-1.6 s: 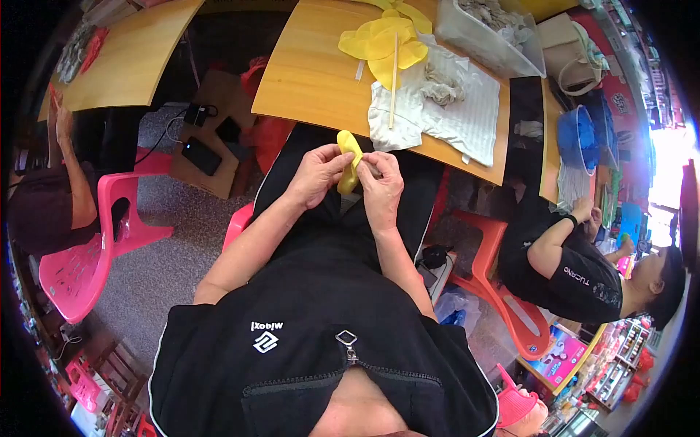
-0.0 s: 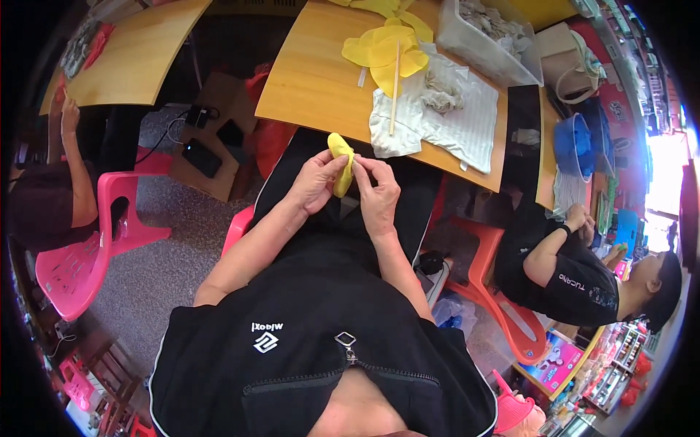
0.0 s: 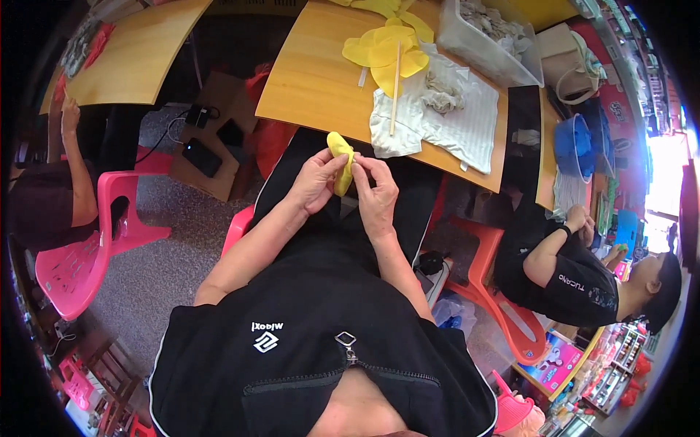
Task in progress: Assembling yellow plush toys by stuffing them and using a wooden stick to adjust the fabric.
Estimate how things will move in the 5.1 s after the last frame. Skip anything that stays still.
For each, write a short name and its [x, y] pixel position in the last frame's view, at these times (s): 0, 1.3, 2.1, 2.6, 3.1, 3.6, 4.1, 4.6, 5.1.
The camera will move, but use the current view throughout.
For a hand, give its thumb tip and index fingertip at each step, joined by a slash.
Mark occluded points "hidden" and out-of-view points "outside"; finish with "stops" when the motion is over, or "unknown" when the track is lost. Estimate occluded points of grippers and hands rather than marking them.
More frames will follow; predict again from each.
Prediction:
stuffed yellow plush toy: [342, 162] [342, 95] [321, 141] [319, 147] [323, 151] [326, 154] [322, 152] [316, 163] [317, 180]
left hand: [344, 155]/[350, 150] [328, 166]/[339, 167] [317, 135]/[328, 126] [309, 135]/[322, 128] [315, 139]/[326, 131] [325, 153]/[323, 134] [323, 153]/[317, 134] [318, 149]/[324, 136] [324, 158]/[339, 165]
right hand: [353, 169]/[359, 157] [357, 105]/[357, 96] [328, 150]/[331, 143] [334, 151]/[336, 146] [336, 151]/[334, 151] [334, 155]/[334, 155] [332, 160]/[334, 157] [336, 168]/[329, 158] [336, 190]/[333, 184]

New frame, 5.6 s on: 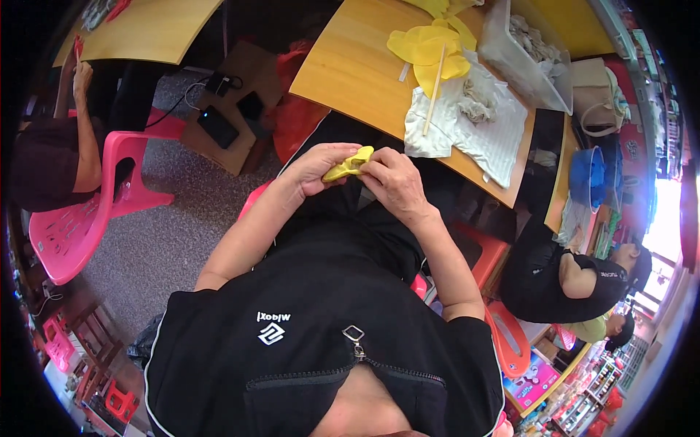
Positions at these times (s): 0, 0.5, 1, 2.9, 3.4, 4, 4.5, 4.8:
stuffed yellow plush toy: [350, 164] [356, 153] [376, 116] [394, 68] [363, 118] [361, 132] [357, 160] [359, 170]
left hand: [355, 147]/[362, 149] [354, 146]/[363, 138] [335, 137]/[344, 130] [325, 135]/[332, 140] [345, 110]/[346, 94] [349, 135]/[349, 124] [354, 165]/[355, 156] [363, 178]/[365, 164]
right hand: [366, 176]/[367, 168] [370, 165]/[371, 157] [389, 127]/[395, 120] [389, 83]/[402, 78] [371, 126]/[365, 119] [377, 147]/[383, 128] [369, 172]/[374, 160] [371, 181]/[370, 163]

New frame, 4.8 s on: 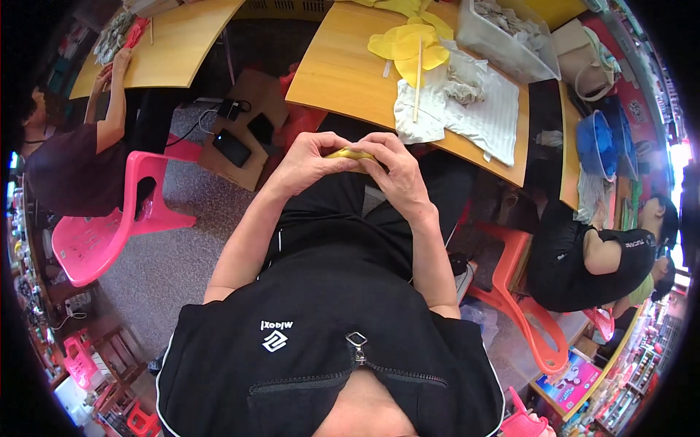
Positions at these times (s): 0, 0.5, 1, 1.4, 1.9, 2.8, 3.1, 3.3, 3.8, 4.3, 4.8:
stuffed yellow plush toy: [350, 155] [359, 162] [355, 161] [360, 163] [348, 155] outside outside outside [392, 6] [401, 2] [401, 2]
left hand: [355, 162]/[357, 151] [363, 167]/[366, 159] [345, 153]/[349, 149] [343, 151]/[347, 147] [334, 146]/[343, 143] outside outside outside [383, 3]/[380, 4] [420, 41]/[412, 32] [382, 49]/[378, 34]
right hand: [363, 164]/[357, 145] [370, 171]/[368, 157] [382, 157]/[379, 146] [372, 166]/[373, 161] [372, 175]/[370, 156] [382, 204]/[387, 195] [380, 199]/[381, 188] [383, 194]/[384, 182] [382, 194]/[382, 181] [381, 196]/[382, 184] [377, 196]/[379, 188]

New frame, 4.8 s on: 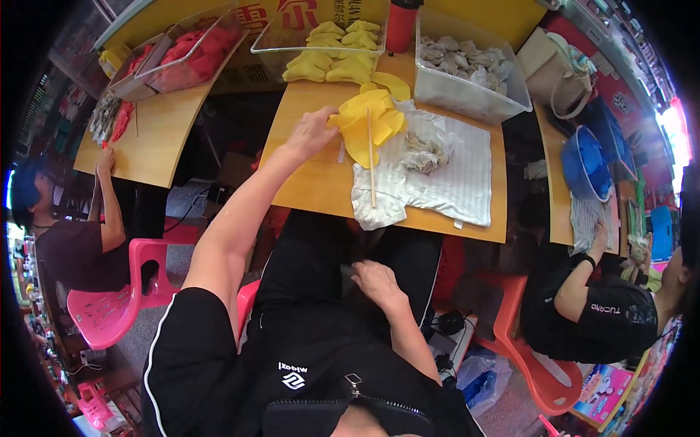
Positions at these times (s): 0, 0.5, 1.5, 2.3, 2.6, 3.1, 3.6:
unstuffed yellow fabric shell: [346, 118] [358, 235] [355, 235] [355, 234] [352, 239] [344, 244] [351, 243]
left hand: [337, 129]/[332, 112] [347, 236]/[352, 223] [355, 235]/[349, 243] [350, 229]/[357, 219] [357, 232]/[362, 222] [356, 240]/[360, 232] [358, 236]/[360, 229]
right hand: [355, 277]/[357, 268] [395, 225]/[377, 219] [354, 252]/[362, 240] [348, 251]/[348, 249] [344, 256]/[347, 252] [338, 262]/[342, 261] [361, 242]/[361, 237]

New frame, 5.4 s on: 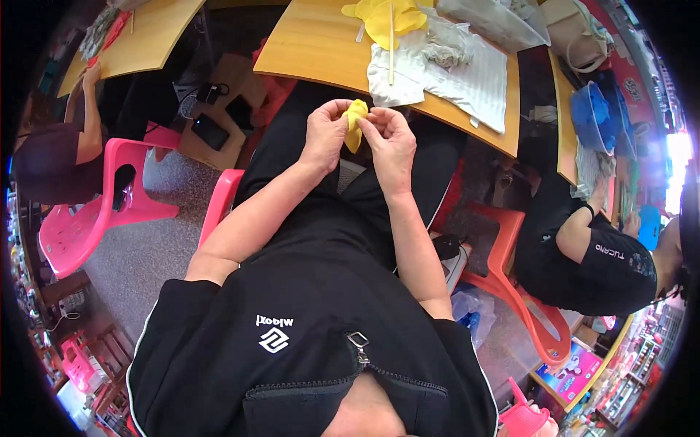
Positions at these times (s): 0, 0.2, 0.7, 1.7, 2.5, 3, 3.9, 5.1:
unstuffed yellow fabric shell: [354, 121] [355, 120] [370, 122] [360, 120] [333, 114] [333, 115] [350, 113] [358, 110]
left hand: [356, 109]/[359, 104] [355, 113]/[356, 103] [363, 120]/[368, 112] [354, 121]/[354, 113] [340, 107]/[342, 100] [343, 109]/[349, 94] [352, 109]/[354, 100] [351, 111]/[355, 113]
right hand: [363, 120]/[369, 114] [360, 121]/[365, 116] [381, 115]/[381, 113] [374, 118]/[371, 120] [330, 134]/[328, 135] [324, 141]/[321, 142] [373, 116]/[373, 111] [364, 121]/[365, 117]

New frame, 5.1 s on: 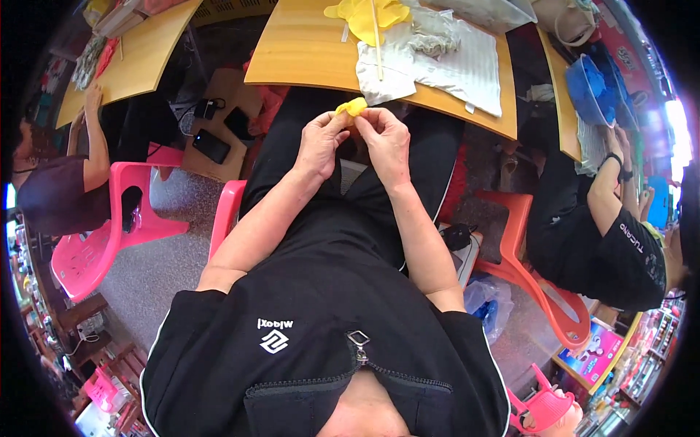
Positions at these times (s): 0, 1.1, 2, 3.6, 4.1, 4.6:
unstuffed yellow fabric shell: [351, 108] [355, 130] [341, 114] [324, 103] [297, 107] [289, 102]
wooden stick: [377, 40] [377, 40] [377, 40] [377, 40] [388, 31] [330, 129]
left hand: [344, 111]/[348, 112] [369, 141]/[366, 144] [325, 96]/[328, 95] [314, 101]/[322, 100] [285, 97]/[295, 96] [271, 91]/[286, 89]
right hand: [358, 119]/[358, 114] [353, 122]/[352, 118] [359, 124]/[360, 121] [358, 98]/[358, 99] [391, 64]/[391, 59] [366, 163]/[361, 156]

